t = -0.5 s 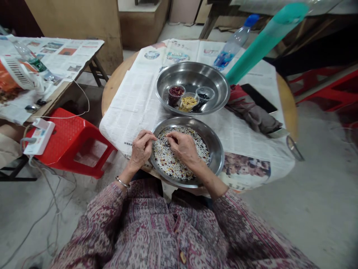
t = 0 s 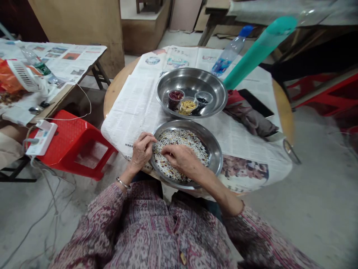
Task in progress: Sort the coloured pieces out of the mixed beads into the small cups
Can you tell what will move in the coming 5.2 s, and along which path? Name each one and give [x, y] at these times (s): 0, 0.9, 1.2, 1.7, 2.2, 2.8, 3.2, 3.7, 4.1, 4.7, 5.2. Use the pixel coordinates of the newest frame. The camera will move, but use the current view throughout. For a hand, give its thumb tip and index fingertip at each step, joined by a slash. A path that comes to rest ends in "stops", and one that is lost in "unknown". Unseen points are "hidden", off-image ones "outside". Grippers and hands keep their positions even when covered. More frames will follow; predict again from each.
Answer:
small coloured beads: [162, 152] [166, 147] [171, 141] [183, 148] [173, 150] [166, 138] [164, 146] [181, 142] [176, 136] [173, 136] [178, 137]
right hand: [166, 154]/[161, 156] [169, 149]/[164, 150] [176, 145]/[169, 144] [185, 151]/[182, 152] [174, 151]/[171, 154] [168, 140]/[162, 140] [166, 148]/[160, 150] [182, 143]/[178, 145] [180, 139]/[172, 138] [176, 140]/[171, 138] [179, 138]/[176, 139]

